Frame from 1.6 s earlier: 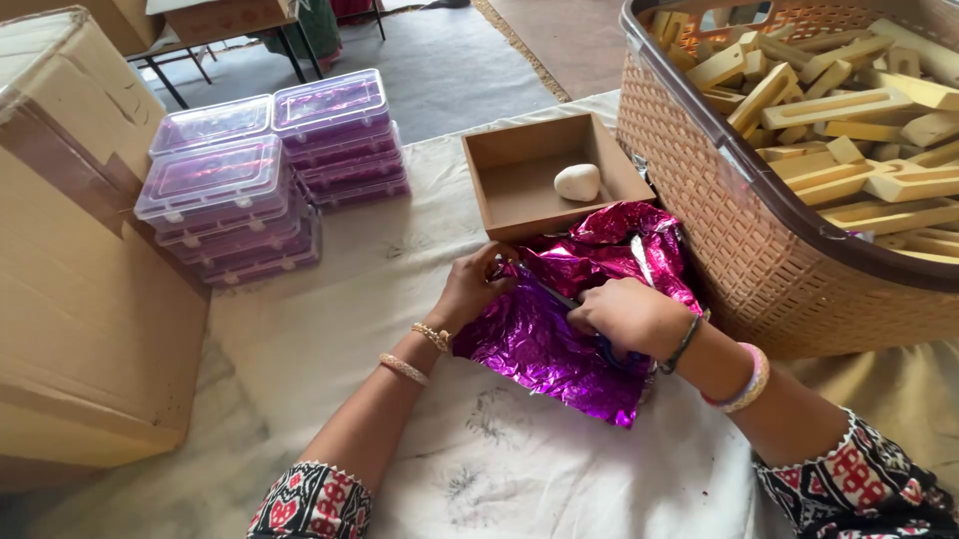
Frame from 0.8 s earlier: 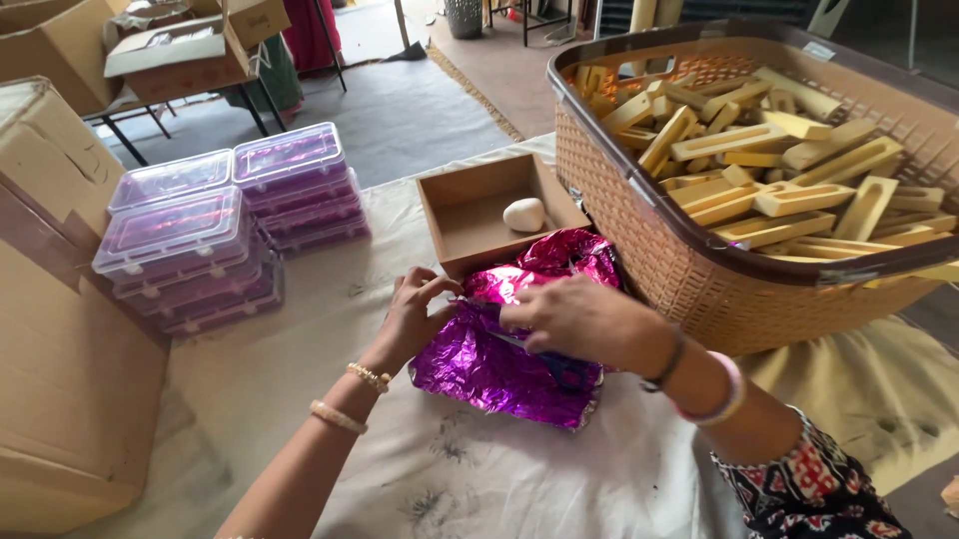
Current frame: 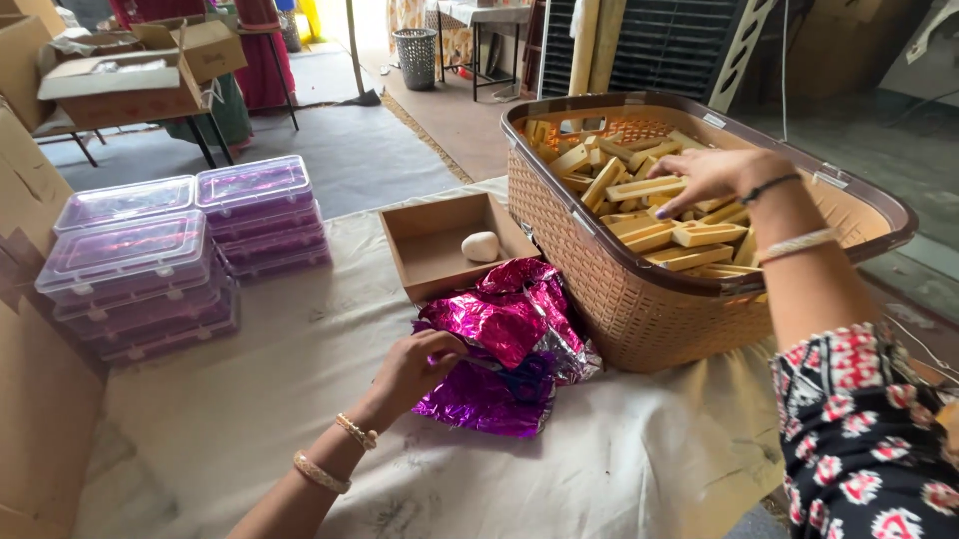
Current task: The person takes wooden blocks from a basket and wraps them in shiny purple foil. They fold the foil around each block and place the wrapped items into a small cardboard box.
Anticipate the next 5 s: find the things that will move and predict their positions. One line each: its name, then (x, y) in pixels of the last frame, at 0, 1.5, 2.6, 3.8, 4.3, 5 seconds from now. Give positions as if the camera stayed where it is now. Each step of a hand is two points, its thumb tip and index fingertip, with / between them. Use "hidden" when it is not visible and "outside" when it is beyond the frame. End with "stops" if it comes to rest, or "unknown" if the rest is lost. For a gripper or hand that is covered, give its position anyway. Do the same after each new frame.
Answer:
slotted wooden block: hidden (655, 149) (438, 286) (377, 295) (380, 300) (381, 304)
left hand: (458, 358)/(464, 348) (428, 326)/(431, 311) (411, 311)/(416, 300) (365, 307)/(361, 299) stops
right hand: (657, 221)/(653, 180) (671, 135)/(704, 164) (514, 216)/(521, 189) (601, 182)/(626, 185) (607, 177)/(634, 181) (599, 190)/(627, 180)

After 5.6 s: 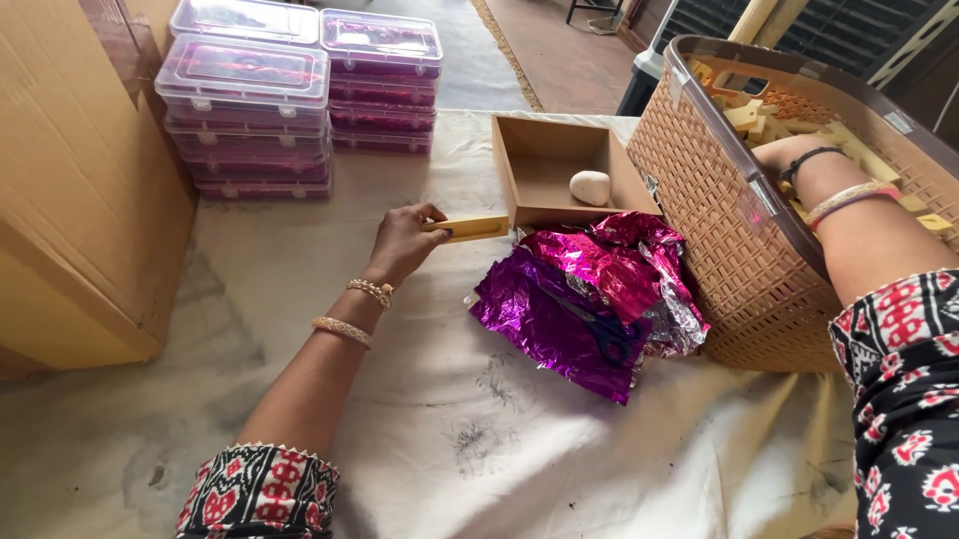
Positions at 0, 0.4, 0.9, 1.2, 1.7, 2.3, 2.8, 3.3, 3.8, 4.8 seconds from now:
slotted wooden block: (465, 229) (465, 229) (466, 230) (463, 232) (468, 228) (458, 258) (450, 261) stops
long wooden block: hidden hidden (834, 194) (876, 155) (905, 64) outside (952, 99) outside stops
left hand: (449, 233)/(445, 220) (451, 233)/(446, 222) (450, 237)/(446, 224) (449, 237)/(444, 225) (443, 230)/(449, 216) (431, 248)/(443, 245) (427, 256)/(434, 252) (431, 259)/(432, 254) stops
right hand: (713, 233)/(728, 221) (715, 183)/(722, 174) (817, 168)/(816, 168) (875, 118)/(873, 109) (870, 94)/(900, 77) (904, 34)/(929, 44) (855, 110)/(888, 100) (905, 168)/(889, 194) (913, 261)/(923, 292) outside

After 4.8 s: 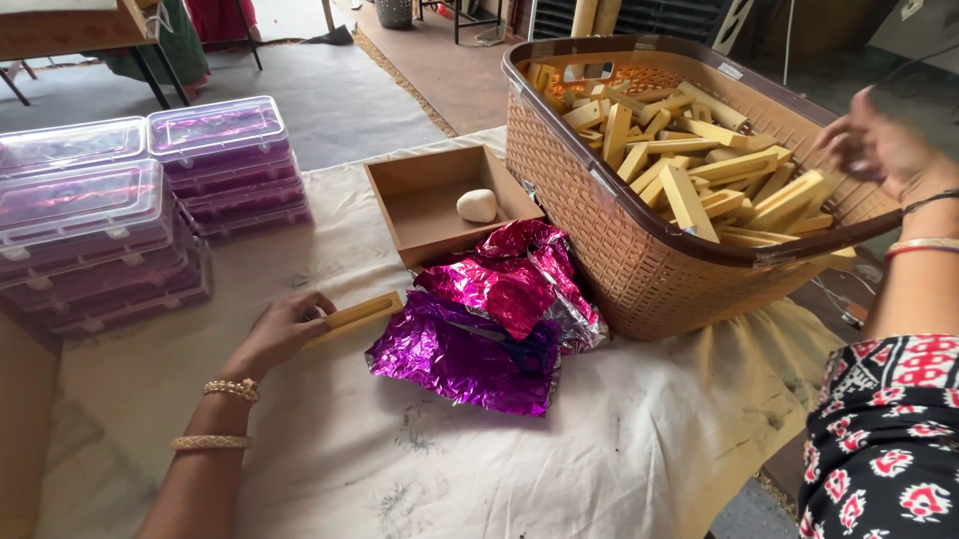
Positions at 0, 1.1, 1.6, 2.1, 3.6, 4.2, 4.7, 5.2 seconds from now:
slotted wooden block: hidden hidden (799, 194) (782, 91) (354, 376) (366, 375) stops
crumpled pink foil sheets: (509, 284) (509, 284) (509, 284) (509, 284) (515, 284) (523, 277) (518, 276) (532, 279)
purple foil sheet: (463, 356) (463, 356) (463, 356) (463, 356) (463, 356) (475, 356) (477, 351) (484, 354)
left hand: (330, 326)/(331, 315) (331, 326)/(332, 315) (332, 325)/(331, 317) (349, 298)/(349, 296) (343, 393)/(333, 366) (572, 371)/(569, 356) (559, 370)/(554, 317) (554, 405)/(565, 354)
right hand: (859, 119)/(826, 153) (774, 190)/(764, 198) (790, 189)/(787, 181) (791, 145)/(809, 139) (616, 341)/(607, 310) (602, 315)/(594, 285) (596, 330)/(585, 304) (600, 301)/(606, 288)

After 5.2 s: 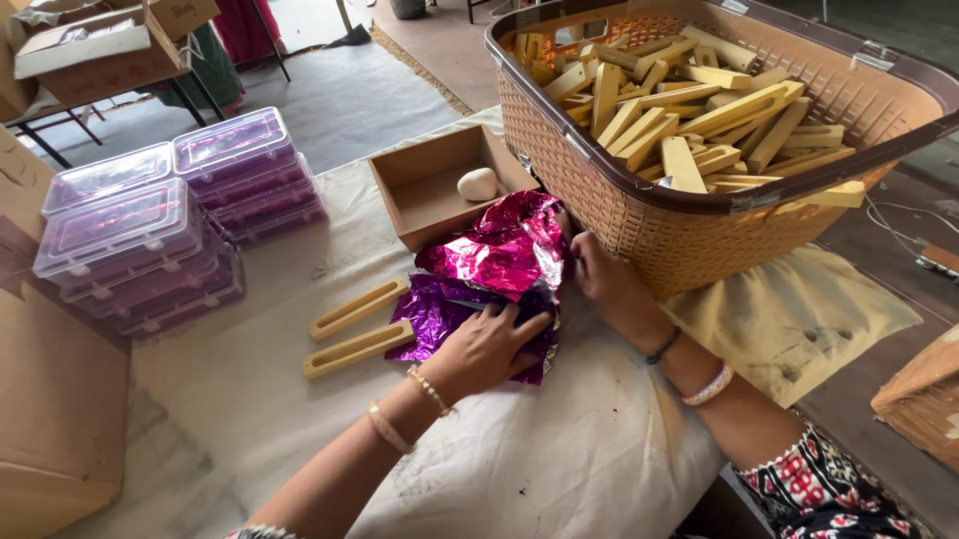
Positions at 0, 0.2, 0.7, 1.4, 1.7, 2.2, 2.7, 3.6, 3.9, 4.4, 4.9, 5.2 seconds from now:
crumpled pink foil sheets: (502, 246) (497, 249) (506, 247) (504, 246) (506, 241) (491, 222) (484, 229) stops
left hand: (533, 364)/(542, 315) (501, 401)/(501, 343) (466, 333)/(466, 324) (490, 378)/(487, 342) (486, 319)/(478, 315) (501, 282)/(527, 251) (487, 277)/(484, 263) (469, 266)/(465, 252) (472, 271)/(471, 255) (536, 291)/(506, 256) (495, 269)/(486, 260) (493, 266)/(483, 259)
right hand: (575, 261)/(580, 247) (573, 302)/(593, 301) (576, 273)/(586, 280) (573, 278)/(575, 248) (551, 271)/(560, 231) (552, 292)/(545, 280) (557, 302)/(556, 277) (541, 291)/(504, 279) (564, 322)/(548, 278) (539, 266)/(529, 251) (552, 288)/(547, 277) (528, 305)/(506, 278)

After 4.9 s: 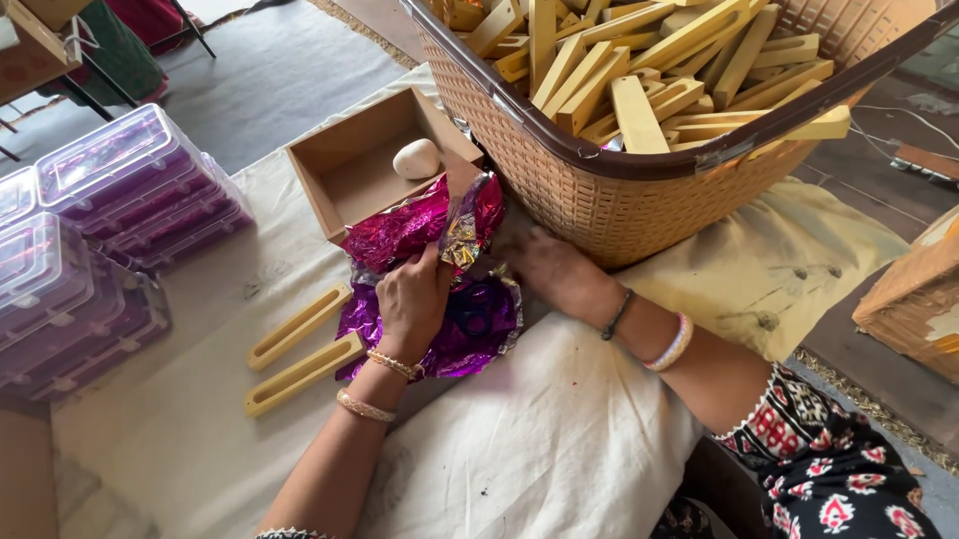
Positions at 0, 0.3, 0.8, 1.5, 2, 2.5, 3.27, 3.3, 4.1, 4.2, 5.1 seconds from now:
crumpled pink foil sheets: (427, 226) (427, 225) (419, 231) (444, 231) (453, 230) (455, 235) (438, 239) (439, 239) (446, 262) (444, 262) (445, 273)
small white cloth: hidden hidden (522, 234) (526, 301) (527, 306) (547, 304) (564, 341) stops
left hand: (448, 264)/(437, 256) (445, 262)/(434, 255) (454, 272)/(446, 257) (489, 320)/(486, 285) (484, 277)/(475, 241) (456, 264)/(455, 214) (459, 292)/(456, 259) (459, 292)/(455, 259) (432, 264)/(404, 220) (440, 271)/(406, 211) (418, 253)/(439, 229)
right hand: (514, 276)/(508, 264) (490, 298)/(461, 273) (549, 217)/(543, 222) (503, 269)/(493, 252) (501, 275)/(482, 241) (517, 280)/(502, 263) (472, 246)/(472, 181) (472, 244)/(473, 180) (477, 237)/(458, 200) (478, 229)/(451, 202) (455, 181)/(444, 174)

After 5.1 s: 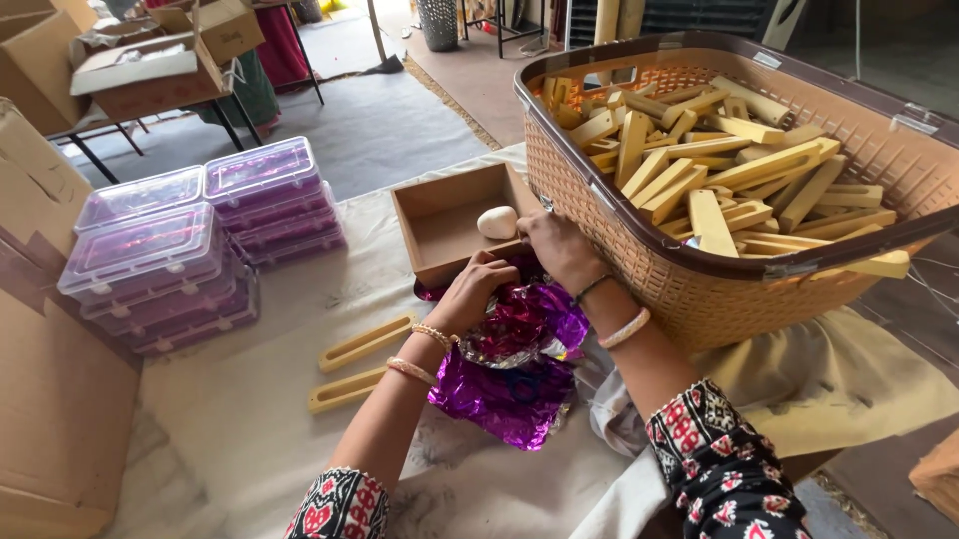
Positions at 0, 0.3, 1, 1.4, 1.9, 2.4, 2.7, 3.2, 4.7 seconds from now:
crumpled pink foil sheets: (512, 317) (511, 319) (464, 213) (473, 192) (480, 197) (464, 184) (480, 205) (471, 221) (467, 209)
left hand: (491, 294)/(515, 277) (502, 302)/(518, 272) (445, 215)/(424, 161) (448, 192)/(428, 174) (465, 204)/(429, 182) (423, 179)/(423, 182) (455, 185)/(447, 170) (470, 237)/(473, 217) (498, 257)/(483, 242)
right hand: (535, 237)/(525, 230) (529, 241)/(520, 234) (512, 196)/(513, 190) (497, 264)/(520, 217) (498, 251)/(497, 237) (470, 174)/(466, 160) (474, 204)/(468, 188) (515, 179)/(514, 183) (559, 242)/(535, 207)

